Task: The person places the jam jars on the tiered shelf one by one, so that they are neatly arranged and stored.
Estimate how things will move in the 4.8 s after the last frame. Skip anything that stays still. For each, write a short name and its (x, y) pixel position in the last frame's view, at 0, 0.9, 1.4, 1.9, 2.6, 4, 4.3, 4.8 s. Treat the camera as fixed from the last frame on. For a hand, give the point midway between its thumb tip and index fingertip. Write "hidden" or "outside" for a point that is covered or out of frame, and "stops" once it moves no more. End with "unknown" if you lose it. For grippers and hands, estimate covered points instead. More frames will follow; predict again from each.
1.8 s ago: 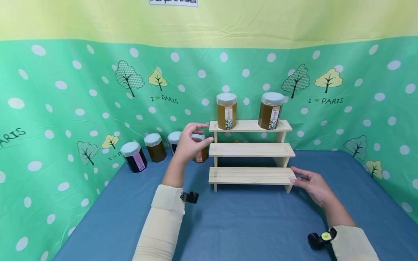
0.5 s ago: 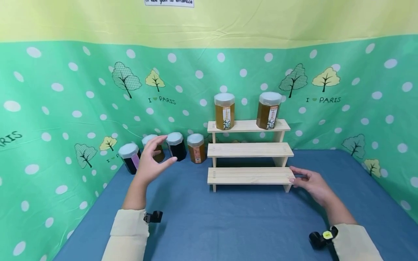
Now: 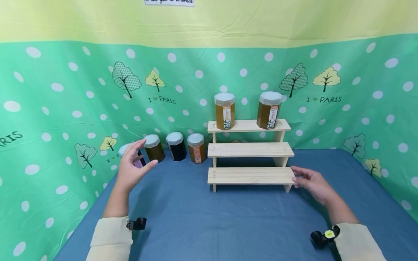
dark jam jar with purple label: (131, 158) (131, 158) (131, 158) (131, 158) (132, 158) (135, 164) (137, 167) (141, 168)
left hand: (147, 151) (124, 154) (119, 155) (118, 154) (123, 151) (128, 155) (129, 157) (134, 158)

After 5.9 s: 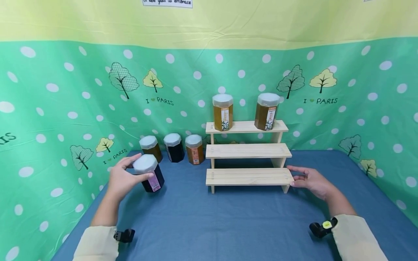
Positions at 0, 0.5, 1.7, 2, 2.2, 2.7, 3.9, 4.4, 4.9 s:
dark jam jar with purple label: (149, 173) (155, 174) (173, 172) (179, 172) (183, 172) (196, 171) (235, 165) (249, 157) (261, 147)
left hand: (142, 164) (149, 165) (169, 163) (175, 162) (180, 163) (195, 163) (235, 155) (250, 147) (263, 137)

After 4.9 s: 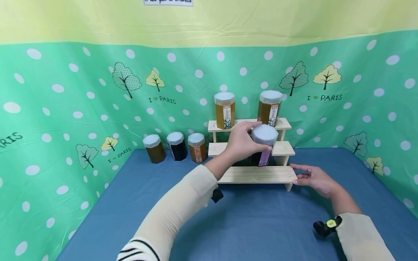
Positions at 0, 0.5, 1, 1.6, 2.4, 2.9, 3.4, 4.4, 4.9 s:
dark jam jar with purple label: (263, 145) (265, 141) (265, 138) (268, 136) (272, 134) stops
left hand: (265, 135) (267, 130) (265, 127) (263, 129) (268, 128) (265, 133) (255, 141) (227, 157) (209, 155)

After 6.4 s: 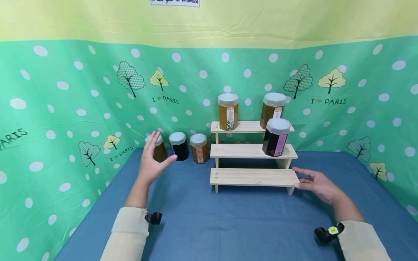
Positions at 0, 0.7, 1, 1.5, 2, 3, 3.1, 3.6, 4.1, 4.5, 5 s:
plain brown jam jar: (157, 148) (157, 148) (157, 148) (157, 148) (156, 148) (159, 155) (159, 155) (162, 161) (164, 165) (168, 166) (173, 166)
left hand: (163, 144) (152, 141) (152, 141) (152, 141) (151, 140) (152, 147) (152, 148) (155, 152) (157, 156) (161, 156) (166, 157)

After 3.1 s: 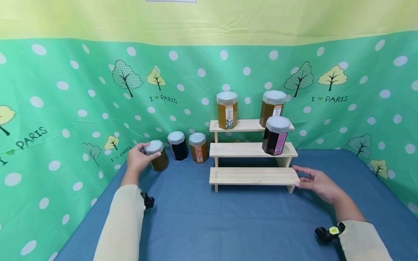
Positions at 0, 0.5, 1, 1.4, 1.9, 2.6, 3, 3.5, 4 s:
plain brown jam jar: (157, 156) (160, 162) (162, 165) (167, 167) (171, 166) (180, 164) (186, 159) (199, 153) (210, 147)
left hand: (150, 148) (153, 152) (156, 156) (160, 156) (164, 157) (174, 153) (182, 147) (195, 142) (208, 134)

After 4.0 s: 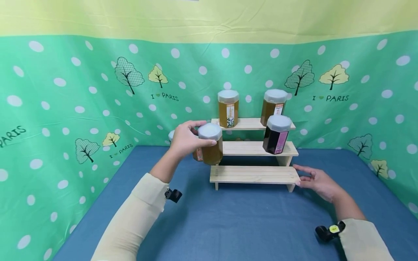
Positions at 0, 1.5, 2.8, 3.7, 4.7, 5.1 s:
plain brown jam jar: (211, 144) (228, 134) stops
left hand: (208, 132) (224, 124) (211, 135) (187, 143) (171, 140) (170, 138)

